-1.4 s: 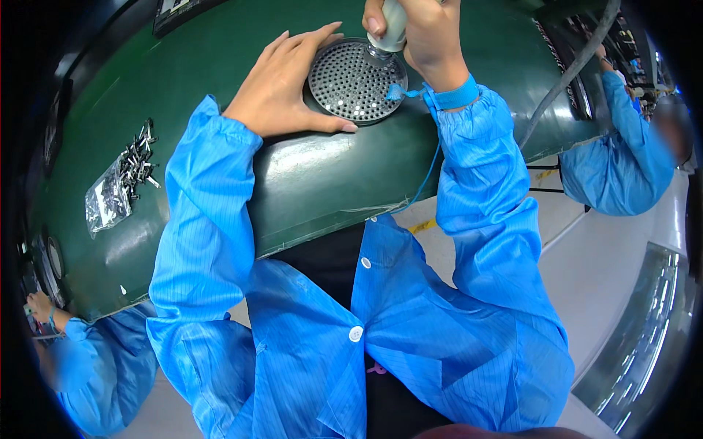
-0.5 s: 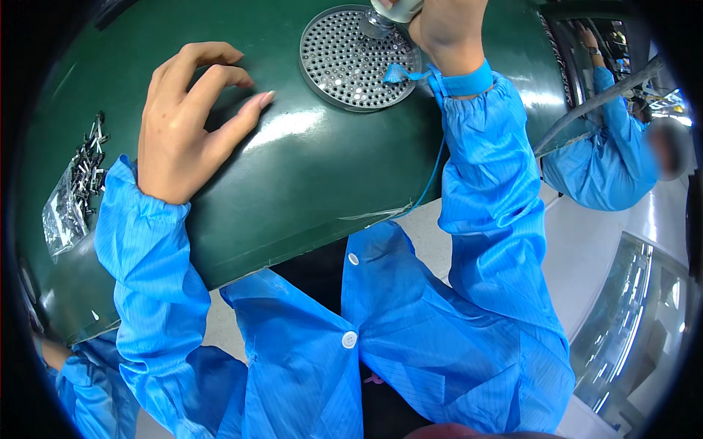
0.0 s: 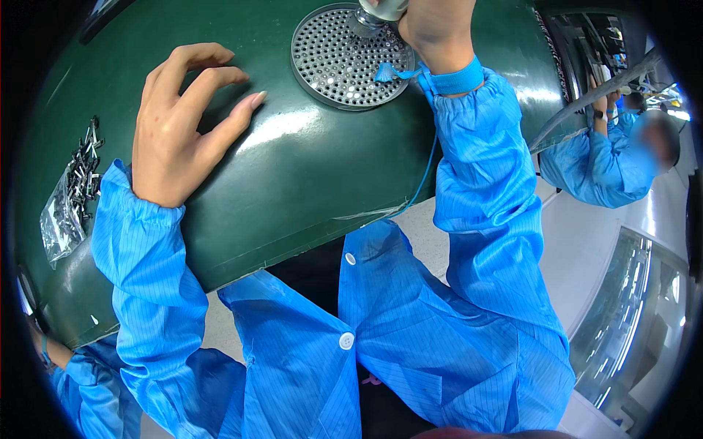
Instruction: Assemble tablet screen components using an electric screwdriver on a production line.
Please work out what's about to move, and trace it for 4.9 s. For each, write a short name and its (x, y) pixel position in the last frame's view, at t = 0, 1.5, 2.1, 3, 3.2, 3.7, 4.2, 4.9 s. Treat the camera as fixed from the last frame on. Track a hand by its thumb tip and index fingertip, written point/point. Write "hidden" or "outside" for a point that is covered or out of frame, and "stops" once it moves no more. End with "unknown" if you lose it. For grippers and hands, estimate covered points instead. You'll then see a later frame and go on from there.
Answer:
white electric screwdriver: (380, 8) outside outside outside outside outside hidden outside
black tablet screen assembly: hidden outside outside (296, 134) (286, 144) stops
small black flex strip: hidden hidden hidden hidden hidden (121, 109) (115, 83) (205, 31)
left hand: (246, 100)/(237, 77) outside unknown

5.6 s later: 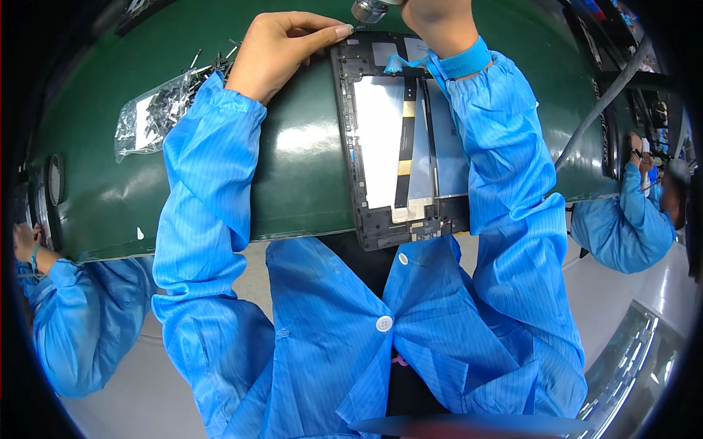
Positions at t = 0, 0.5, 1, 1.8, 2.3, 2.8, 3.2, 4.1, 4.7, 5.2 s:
white electric screwdriver: (376, 5) (366, 14) (359, 17) (352, 26) (350, 24) (351, 24) (351, 21) (349, 24) (342, 9) outside
left hand: (341, 36)/(339, 30) (335, 35)/(335, 30) (331, 35)/(333, 27) (339, 31)/(340, 32) (337, 31)/(338, 31) (339, 30)/(341, 30) (338, 29)/(339, 31) (338, 29)/(340, 27) (305, 16)/(303, 12) (396, 229)/(385, 183)

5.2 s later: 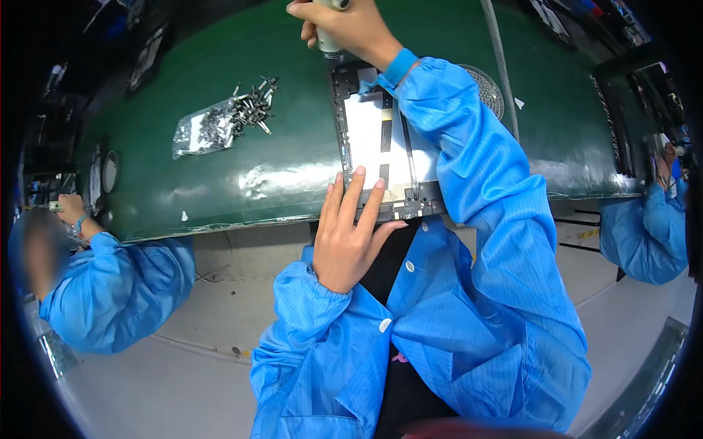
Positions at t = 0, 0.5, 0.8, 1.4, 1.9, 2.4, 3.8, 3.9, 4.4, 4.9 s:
white electric screwdriver: (331, 22) (544, 22) (545, 39) (474, 63) (460, 69) (459, 68) (463, 56) (464, 55) (537, 18) (535, 23)
black tablet screen assembly: (387, 140) (359, 0) outside (272, 3) stops
left hand: (396, 224)/(379, 179) (342, 28)/(330, 11) (327, 10)/outside (397, 112)/(392, 107) (406, 112)/(377, 119) (405, 109)/(377, 117) (403, 113)/(376, 119) (402, 113)/(375, 119) (403, 117)/(374, 123) (411, 121)/(381, 126)
right hand: (298, 1)/(296, 2) (515, 10)/(508, 2) (520, 23)/(517, 15) (466, 15)/(459, 25) (456, 14)/(447, 24) (455, 14)/(447, 24) (454, 8)/(448, 6) (457, 5)/(450, 4) (507, 1)/outside (509, 9)/outside

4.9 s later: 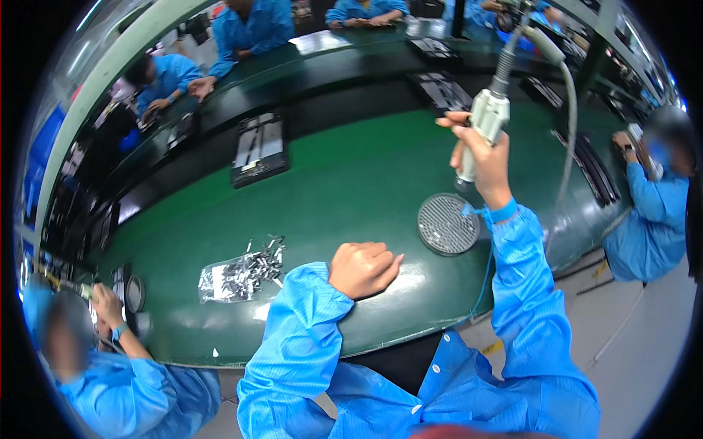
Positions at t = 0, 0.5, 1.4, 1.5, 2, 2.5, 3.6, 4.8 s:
white electric screwdriver: (482, 130) (478, 132) (442, 141) (444, 132) (472, 122) (481, 132) (440, 145) (349, 212)
black tablet screen assembly: (442, 92) (442, 92) (428, 102) (423, 100) (394, 91) (378, 284) (397, 288) (397, 288)
small black flex strip: hidden hidden hidden hidden hidden hidden (245, 230) (343, 226)
left hand: (401, 259)/(377, 270) (395, 259)/(373, 271) (425, 112)/(389, 113) (420, 105)/(399, 114) (373, 88)/(345, 80) (365, 316)/(326, 282) (242, 228)/(234, 227) (334, 230)/(333, 218)
right hand: (458, 126)/(450, 115) (479, 118)/(450, 114) (431, 155)/(444, 135) (437, 147)/(445, 129) (454, 140)/(462, 135) (455, 134)/(446, 123) (406, 146)/(397, 134) (322, 160)/(313, 158)

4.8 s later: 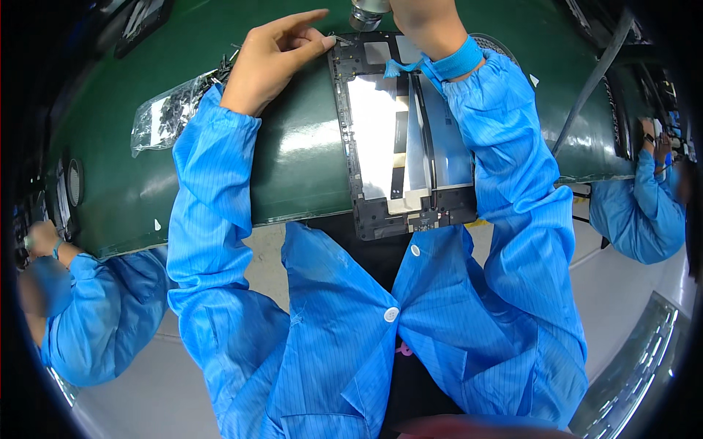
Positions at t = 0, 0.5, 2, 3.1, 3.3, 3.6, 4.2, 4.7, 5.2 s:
white electric screwdriver: (370, 9) (361, 21) (349, 17) (341, 22) (343, 19) (336, 18) (335, 26) (336, 25) (329, 31)

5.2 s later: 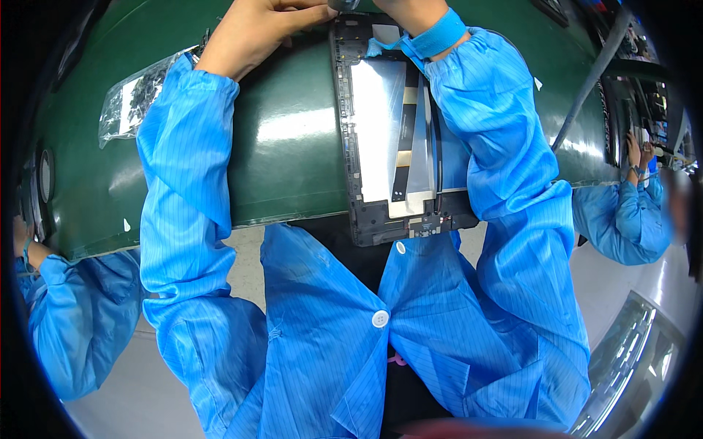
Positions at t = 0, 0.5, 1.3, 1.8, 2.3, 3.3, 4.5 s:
white electric screwdriver: (344, 3) outside outside (557, 41) (506, 29) (498, 37) (494, 25)
black tablet screen assembly: (403, 127) (403, 127) (411, 101) outside stops
left hand: (322, 15)/(323, 17) (319, 13)/(319, 13) (387, 200)/(371, 134) outside outside (395, 14)/(366, 16) (389, 12)/(360, 14)

